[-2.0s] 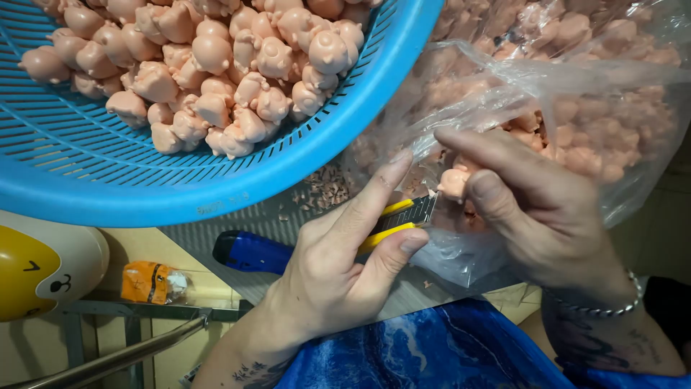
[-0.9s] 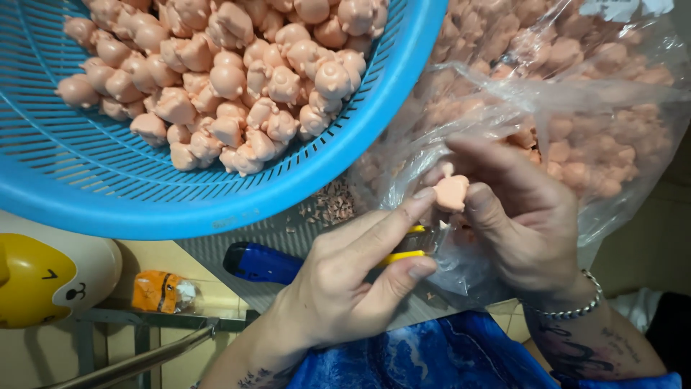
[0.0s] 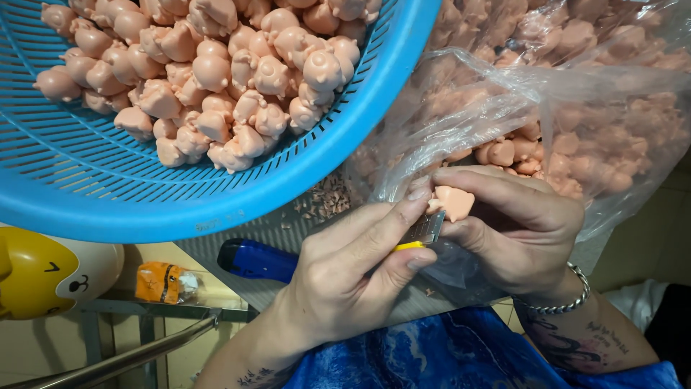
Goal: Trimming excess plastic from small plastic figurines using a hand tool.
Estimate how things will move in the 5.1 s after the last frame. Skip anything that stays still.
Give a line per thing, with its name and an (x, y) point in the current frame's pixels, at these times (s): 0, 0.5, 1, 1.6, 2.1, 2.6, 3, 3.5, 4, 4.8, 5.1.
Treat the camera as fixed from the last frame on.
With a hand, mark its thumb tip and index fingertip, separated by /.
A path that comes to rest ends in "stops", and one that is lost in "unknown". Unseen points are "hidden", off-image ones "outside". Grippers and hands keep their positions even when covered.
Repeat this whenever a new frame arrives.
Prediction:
yellow utility knife: (417, 233) (416, 232) (406, 230) (410, 232) (408, 234) (406, 232) (406, 229) (396, 241) (391, 232) stops
pink plastic figurine: (453, 202) (451, 206) (457, 194) (446, 202) (441, 205) (438, 206) (438, 210) (464, 174) hidden hidden hidden
left hand: (430, 256)/(422, 201) (430, 254)/(420, 202) (423, 250)/(409, 189) (430, 252)/(422, 185) (425, 254)/(419, 186) (420, 254)/(418, 188) (419, 253)/(421, 189) (416, 262)/(398, 183) (413, 254)/(394, 177) (412, 254)/(403, 188) (411, 249)/(397, 183)
right hand: (442, 232)/(447, 178) (440, 235)/(443, 181) (452, 220)/(446, 163) (453, 232)/(442, 170) (454, 233)/(436, 175) (450, 232)/(434, 177) (451, 235)/(433, 177) (471, 215)/(482, 140) (489, 217)/(466, 184) (451, 217)/(444, 171) (451, 222)/(438, 172)

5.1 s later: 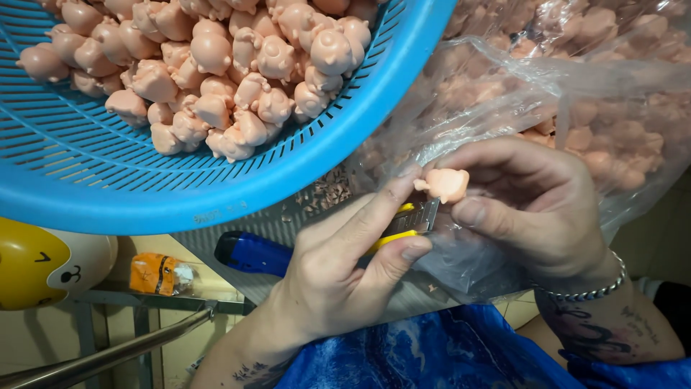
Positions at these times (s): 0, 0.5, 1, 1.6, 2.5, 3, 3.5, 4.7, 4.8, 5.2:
yellow utility knife: (404, 221) (407, 224) (396, 222) (410, 225) (409, 232) (410, 230) (401, 243) (445, 228) (450, 231) (454, 220)
pink plastic figurine: (446, 185) (450, 194) (453, 175) (450, 192) (449, 200) (444, 205) (504, 128) (243, 103) stops
pink plastic figurine: hidden hidden hidden hidden hidden hidden hidden (505, 158) (489, 168) (499, 185)
left hand: (423, 245)/(411, 174) (423, 244)/(414, 185) (419, 247)/(394, 172) (429, 246)/(424, 183) (426, 257)/(420, 186) (420, 253)/(422, 187) (424, 266)/(409, 178) (474, 254)/(451, 157) (482, 259)/(462, 162) (473, 249)/(467, 167)
right hand: (463, 217)/(450, 164) (455, 227)/(448, 169) (475, 192)/(472, 104) (464, 228)/(442, 156) (464, 230)/(439, 166) (458, 236)/(437, 170) (505, 185)/(496, 67) (531, 191)/(553, 126) (505, 190)/(480, 110) (500, 217)/(502, 156)

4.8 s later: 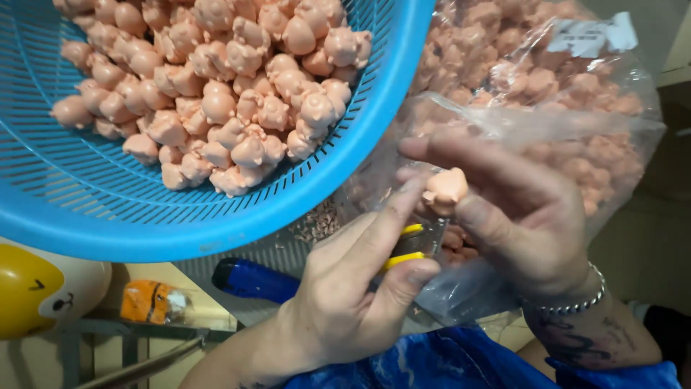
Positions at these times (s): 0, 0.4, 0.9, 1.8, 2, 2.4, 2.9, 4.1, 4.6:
yellow utility knife: (408, 244) (412, 235) (418, 240) (420, 238) (421, 239) (422, 238) (423, 242) (426, 256) (408, 250)
pink plastic figurine: (445, 190) (458, 203) (459, 211) (463, 193) (455, 204) (455, 209) (456, 216) (459, 198) (462, 201)
left hand: (434, 267)/(415, 187) (428, 259)/(419, 191) (432, 262)/(426, 208) (437, 260)/(429, 188) (439, 260)/(427, 187) (431, 257)/(430, 189) (437, 262)/(431, 193) (437, 277)/(444, 213) (431, 272)/(422, 195)
right hand: (458, 208)/(435, 142) (461, 232)/(460, 178) (463, 239)/(457, 188) (486, 202)/(469, 141) (485, 206)/(454, 175) (485, 206)/(451, 179) (485, 218)/(457, 186) (488, 196)/(458, 164) (496, 201)/(464, 162)

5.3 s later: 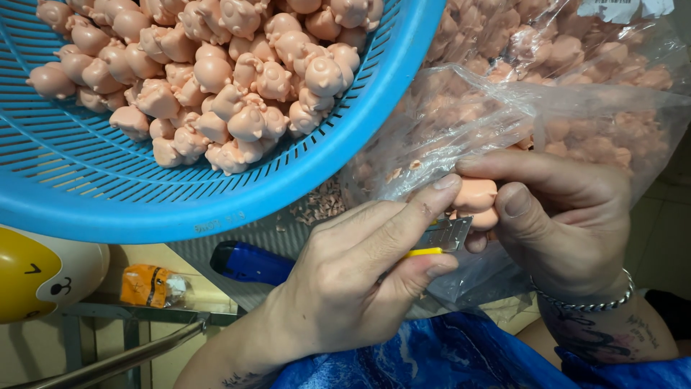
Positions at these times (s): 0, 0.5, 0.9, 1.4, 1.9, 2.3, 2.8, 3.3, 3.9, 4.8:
yellow utility knife: (435, 239) (422, 258) (453, 298) (435, 294) (425, 249) (443, 256) (445, 256) (437, 259) (447, 255) (446, 251)
pink plastic figurine: (475, 202) (487, 195) (259, 29) hidden hidden hidden hidden hidden hidden hidden
pink plastic figurine: hidden hidden hidden hidden (483, 195) (488, 219) (489, 224) (490, 244) (498, 213) (488, 220)
left hand: (449, 262)/(448, 188) (447, 282)/(437, 187) (460, 314)/(478, 257) (455, 321)/(463, 244) (449, 277)/(431, 185) (454, 279)/(458, 212) (456, 274)/(462, 218) (457, 274)/(464, 225) (468, 281)/(461, 197) (461, 275)/(458, 199)
right hand: (506, 202)/(475, 165) (521, 189)/(485, 154) (487, 197)/(473, 143) (474, 237)/(461, 217) (516, 214)/(503, 170) (478, 258)/(480, 190) (466, 258)/(485, 195) (468, 277)/(494, 219) (521, 240)/(500, 176) (490, 249)/(485, 185)

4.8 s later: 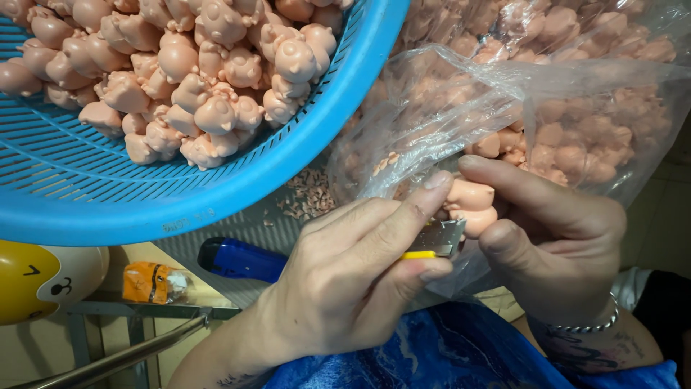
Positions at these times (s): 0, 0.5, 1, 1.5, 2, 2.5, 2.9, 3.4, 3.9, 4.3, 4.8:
yellow utility knife: (428, 241) (427, 245) (409, 245) (391, 234) (419, 228) (408, 209) (399, 210) (401, 215) (425, 253) (438, 240) (437, 243)
pink plastic figurine: (471, 206) (471, 211) (479, 196) (179, 36) (184, 56) stops
pink plastic figurine: hidden hidden hidden hidden hidden hidden hidden (463, 188) (480, 182) (481, 198) (481, 210)
clear plastic bag of figurines: (502, 138) (502, 138) (502, 138) (502, 138) (510, 151) (515, 160) (523, 148) stops
left hand: (444, 266)/(439, 185) (440, 271)/(446, 186) (428, 274)/(425, 179) (415, 254)/(404, 156) (437, 249)/(433, 158) (425, 228)/(411, 144) (425, 227)/(391, 133) (428, 237)/(402, 150) (452, 284)/(453, 188) (455, 262)/(452, 197) (451, 265)/(450, 208)
right hand: (481, 237)/(475, 170) (483, 239)/(480, 172) (496, 218)/(475, 145) (504, 176)/(456, 159) (462, 143)/(556, 139) (480, 214)/(503, 186) (443, 217)/(427, 148) (487, 207)/(458, 160) (486, 218)/(497, 125) (478, 242)/(486, 174) (474, 248)/(486, 186)

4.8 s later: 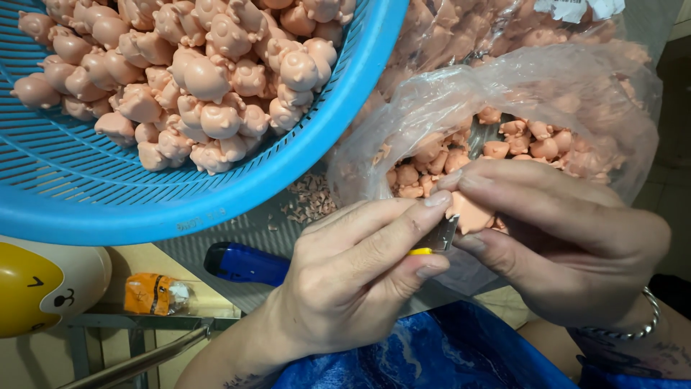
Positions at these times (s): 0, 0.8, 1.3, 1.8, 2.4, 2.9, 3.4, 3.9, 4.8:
yellow utility knife: (430, 241) (419, 238) (429, 247) (433, 252) (432, 250) (424, 246) (397, 244) (382, 214) (396, 217)
pink plastic figurine: (471, 212) (472, 190) (481, 203) (477, 216) (475, 217) (467, 220) hidden hidden hidden
left hand: (443, 262)/(440, 208) (439, 259)/(428, 191) (443, 268)/(439, 194) (446, 277)/(445, 201) (444, 273)/(445, 197) (437, 268)/(442, 195) (423, 269)/(421, 180) (410, 234)/(391, 155) (419, 238)/(410, 162)
right hand: (466, 249)/(475, 189) (486, 225)/(511, 137) (487, 248)/(477, 157) (482, 255)/(465, 177) (483, 255)/(465, 175) (479, 252)/(448, 175) (491, 187)/(458, 131) (444, 230)/(431, 186) (411, 223)/(420, 151)

